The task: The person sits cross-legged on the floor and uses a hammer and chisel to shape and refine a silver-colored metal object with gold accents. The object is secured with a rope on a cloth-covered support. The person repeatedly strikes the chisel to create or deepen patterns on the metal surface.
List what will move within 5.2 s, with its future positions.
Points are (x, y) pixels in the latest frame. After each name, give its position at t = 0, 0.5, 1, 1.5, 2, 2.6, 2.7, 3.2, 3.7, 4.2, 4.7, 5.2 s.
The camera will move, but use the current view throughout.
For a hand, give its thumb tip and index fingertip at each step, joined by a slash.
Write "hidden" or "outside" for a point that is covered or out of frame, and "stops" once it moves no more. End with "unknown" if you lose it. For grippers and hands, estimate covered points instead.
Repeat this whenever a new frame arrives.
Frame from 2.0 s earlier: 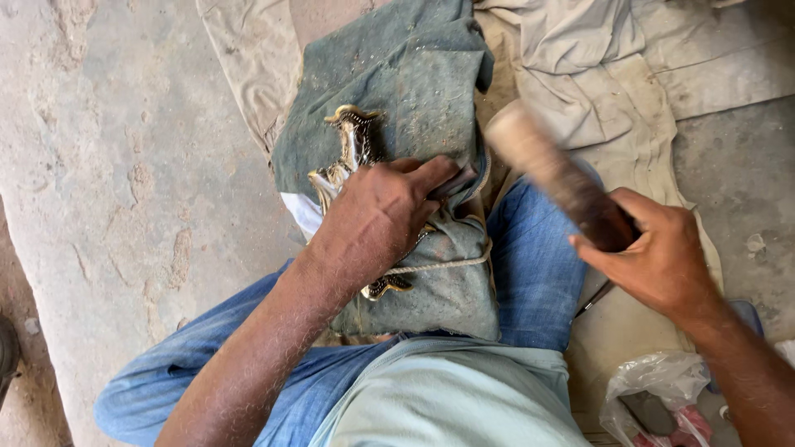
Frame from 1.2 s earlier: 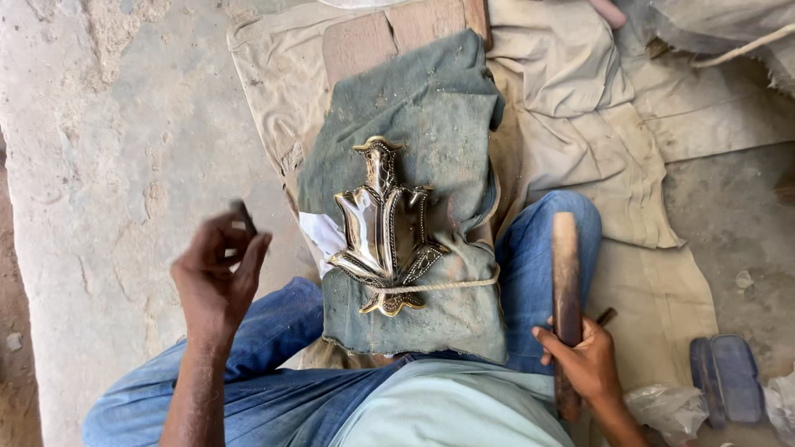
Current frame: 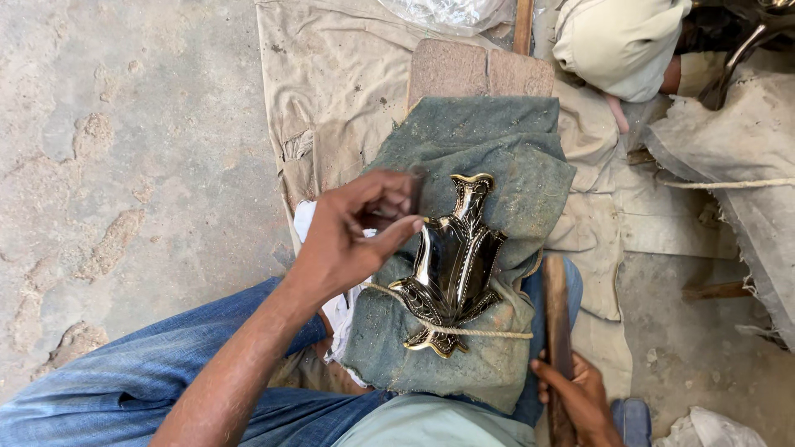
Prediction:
wooden mallet stick: (559, 351) (680, 220) (673, 44) (576, 105) (596, 131) outside outside outside (612, 111) (729, 225) (681, 111) (514, 95)
small dark metal chisel: (414, 195) (436, 170) (417, 176) (427, 177) (435, 179) (441, 168) (434, 168) (442, 175) (440, 178) (435, 249) (408, 217) (409, 209)
left hand: (419, 226)/(420, 186) (438, 201)/(441, 153) (431, 197)/(416, 160) (445, 197)/(418, 161) (448, 194)/(420, 157) (459, 190)/(434, 153) (455, 188)/(430, 152) (457, 196)/(440, 154) (452, 200)/(436, 160) (436, 271)/(426, 237) (423, 233)/(408, 211) (424, 228)/(410, 208)
right hand: (536, 364)/(540, 356) (605, 296)/(622, 261) (668, 181)/(686, 172) (715, 154)/(662, 78) (758, 153)/(679, 75) (666, 38)/outside (669, 44)/outside (706, 79)/(657, 32) (756, 138)/(693, 92) (646, 285)/(671, 219) (613, 210)/(632, 131) (575, 158)/(543, 79)

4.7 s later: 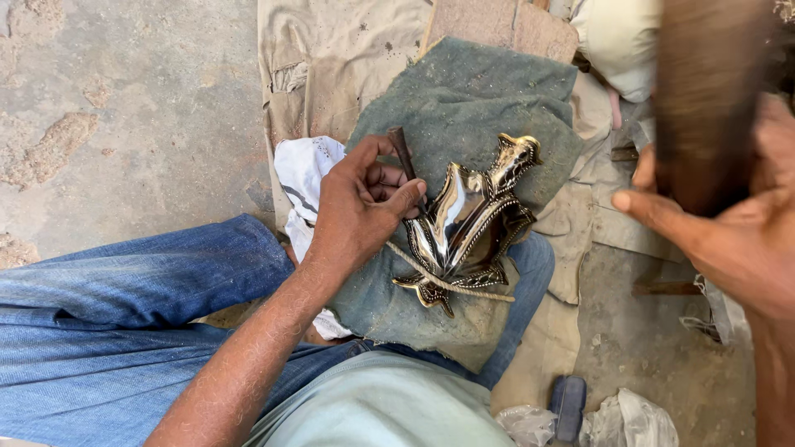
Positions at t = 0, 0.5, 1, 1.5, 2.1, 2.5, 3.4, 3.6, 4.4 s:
wooden mallet stick: (708, 93) (552, 52) outside outside (581, 36) (587, 17) (725, 194) (654, 261) (586, 264)
small dark metal chisel: (407, 168) (409, 160) (403, 159) (411, 155) (418, 157) (408, 159) (496, 208) (530, 218) (542, 229)
left hand: (420, 186)/(407, 161) (422, 181)/(411, 158) (420, 175)/(399, 154) (420, 175)/(412, 139) (424, 181)/(420, 148) (420, 179)/(404, 152) (487, 234)/(500, 192) (509, 242)/(540, 200) (518, 238)/(550, 218)
right hand: (619, 183)/(658, 107) (596, 127)/(588, 39) (553, 46)/outside (587, 43)/(595, 15) (597, 132)/(571, 80) (588, 89)/(568, 28) (666, 232)/(683, 184) (576, 320)/(600, 286) (582, 317)/(591, 291)

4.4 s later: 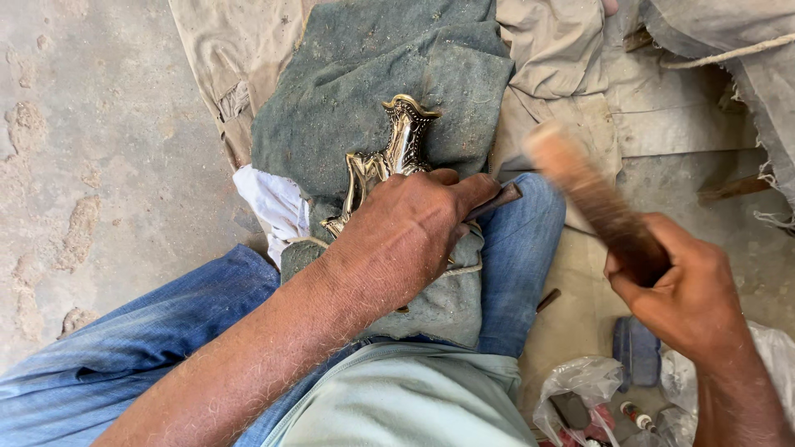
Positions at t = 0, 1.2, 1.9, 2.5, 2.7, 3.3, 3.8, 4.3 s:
wooden mallet stick: (602, 211) (679, 216) (702, 269) (696, 210) (679, 214) (699, 190) (610, 211) (717, 221)
small dark metal chisel: (489, 205) (492, 216) (489, 227) (479, 220) (479, 214) (480, 209) (476, 216) (466, 231)
left hand: (463, 223)/(497, 190) (470, 242)/(504, 194) (467, 250)/(508, 200) (464, 246)/(499, 194) (464, 240)/(494, 195) (461, 239)/(489, 188) (456, 244)/(489, 194) (456, 248)/(495, 206)
right hand: (610, 274)/(614, 242) (610, 275)/(629, 248) (593, 287)/(616, 261) (600, 262)/(617, 230) (603, 263)/(619, 238) (609, 252)/(626, 220) (621, 255)/(627, 220) (613, 257)/(627, 241)

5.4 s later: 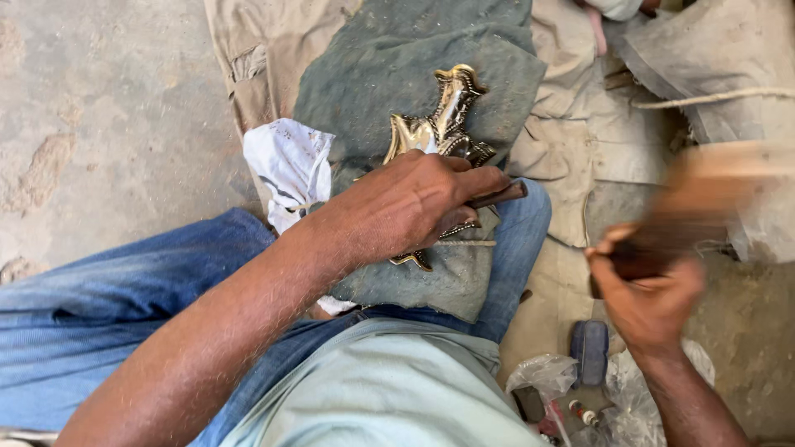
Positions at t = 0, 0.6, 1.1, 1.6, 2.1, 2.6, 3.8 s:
wooden mallet stick: (677, 223) (600, 219) (712, 216) (711, 251) (589, 216) (651, 233) (657, 330)
small dark metal chisel: (492, 197) (482, 202) (473, 203) (491, 215) (481, 204) (470, 209) (420, 173)
left hand: (478, 218)/(517, 180) (471, 223)/(503, 182) (467, 218)/(493, 181) (471, 231)/(504, 207) (471, 225)/(493, 192) (467, 226)/(502, 201) (433, 197)/(429, 162)
right hand: (597, 251)/(613, 236) (605, 245)/(615, 223) (619, 243)/(631, 224) (607, 242)/(634, 239) (628, 242)/(638, 235) (611, 244)/(629, 231) (522, 279)/(571, 288)

